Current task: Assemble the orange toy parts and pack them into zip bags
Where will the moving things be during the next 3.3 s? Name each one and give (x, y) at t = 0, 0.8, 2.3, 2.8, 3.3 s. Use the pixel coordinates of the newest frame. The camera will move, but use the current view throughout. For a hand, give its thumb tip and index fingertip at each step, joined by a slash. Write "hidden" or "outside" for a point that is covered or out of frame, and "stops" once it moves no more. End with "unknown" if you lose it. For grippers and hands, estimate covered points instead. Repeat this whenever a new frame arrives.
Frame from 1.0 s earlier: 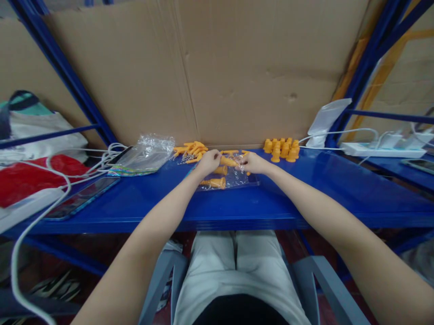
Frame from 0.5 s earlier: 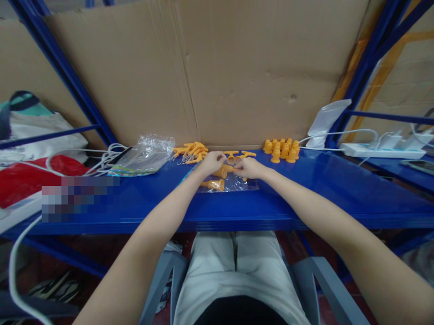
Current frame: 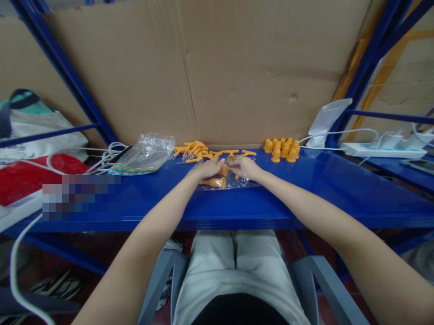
left hand: (224, 159)/(221, 157) (222, 160)/(225, 163) (224, 161)/(230, 161) (223, 160)/(228, 160) (221, 160)/(224, 160)
right hand: (229, 168)/(228, 170) (237, 168)/(238, 174) (228, 170)/(228, 176) unknown

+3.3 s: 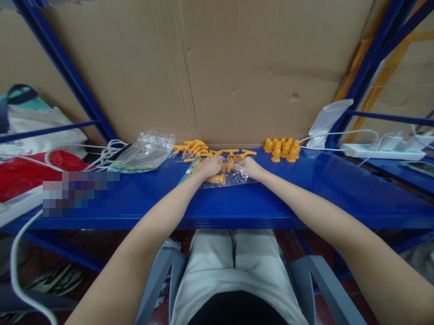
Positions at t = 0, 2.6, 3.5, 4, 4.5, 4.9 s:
clear zip bag with colorful header: (222, 176) (228, 167) (227, 168) (227, 167) (227, 168) (223, 169)
orange T-handled toy horn: (231, 156) (263, 157) (263, 163) (256, 158) (244, 163) (237, 164)
orange T-handled toy horn: (246, 154) (274, 172) (276, 173) (269, 159) stops
left hand: (221, 159)/(224, 159) (222, 161)/(222, 161) (225, 157)/(225, 162) (225, 159)/(226, 164) (224, 154)/(224, 160) (206, 157)/(201, 154)
right hand: (232, 166)/(239, 174) (255, 162)/(261, 155) (259, 170)/(263, 164) (253, 162)/(253, 158) (248, 165)/(242, 164) (244, 165)/(239, 165)

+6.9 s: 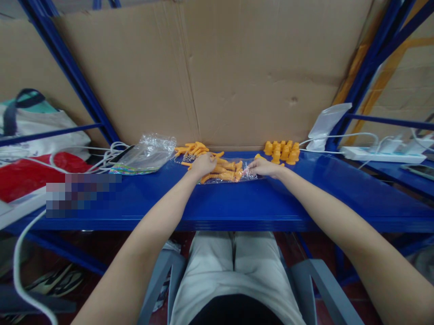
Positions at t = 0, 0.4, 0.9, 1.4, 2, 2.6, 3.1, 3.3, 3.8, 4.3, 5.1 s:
orange T-handled toy horn: (269, 162) (269, 162) (269, 162) (269, 162) (267, 163) (265, 155) (251, 165) (247, 166) (239, 166) (236, 168) (234, 169)
left hand: (215, 158)/(213, 158) (214, 158)/(213, 158) (215, 159)/(213, 159) (215, 159)/(213, 159) (214, 160)/(214, 161) (212, 160)/(212, 161) (212, 158)/(213, 160) (213, 156)/(213, 160) (220, 156)/(220, 160) (229, 165)/(231, 165) (230, 165)/(230, 167)

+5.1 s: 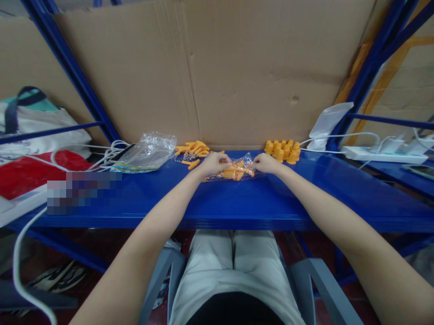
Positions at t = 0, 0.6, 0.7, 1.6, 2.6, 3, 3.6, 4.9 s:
right hand: (249, 165)/(253, 170) (246, 164)/(250, 166) (245, 163)/(247, 164) (241, 169)/(241, 166) (243, 172)/(244, 173) (243, 172)/(247, 176) (241, 173)/(248, 176) (255, 154)/(256, 158)

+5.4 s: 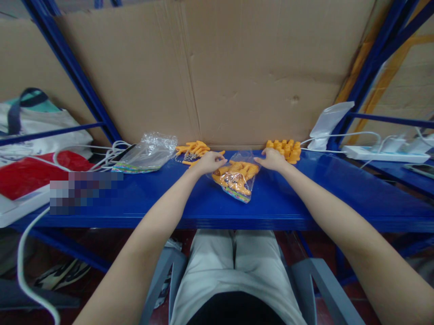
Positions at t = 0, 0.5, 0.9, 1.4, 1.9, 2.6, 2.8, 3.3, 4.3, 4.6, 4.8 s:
clear zip bag with colorful header: (237, 176) (241, 179) (242, 179) (242, 177) (244, 177) (244, 174) (245, 174) (247, 177) stops
left hand: (226, 160)/(224, 164) (231, 168)/(228, 171) (230, 167)/(228, 170) (231, 164)/(225, 171) (240, 162)/(227, 168) (230, 153)/(229, 157) (230, 156)/(228, 157) (231, 161)/(229, 158) (232, 162)/(229, 161) stops

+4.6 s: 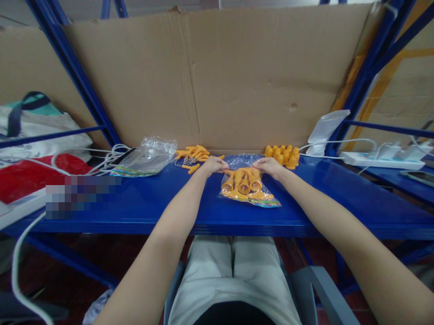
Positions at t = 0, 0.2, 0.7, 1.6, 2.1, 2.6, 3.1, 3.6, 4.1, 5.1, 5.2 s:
left hand: (229, 169)/(227, 166) (230, 169)/(228, 166) (227, 169)/(226, 165) (221, 170)/(226, 169) (232, 167)/(226, 174) (236, 167)/(230, 170) (242, 166)/(231, 172) (247, 169)/(233, 173) (247, 169)/(234, 173) (241, 167)/(234, 174) (240, 166)/(233, 174)
right hand: (249, 166)/(253, 166) (250, 166)/(254, 165) (251, 167)/(252, 165) (252, 167)/(253, 169) (253, 168)/(256, 172) (258, 166)/(257, 172) (255, 169)/(256, 172) (245, 171)/(256, 172) (254, 170)/(260, 174) (240, 169)/(256, 175) (240, 168)/(256, 175)

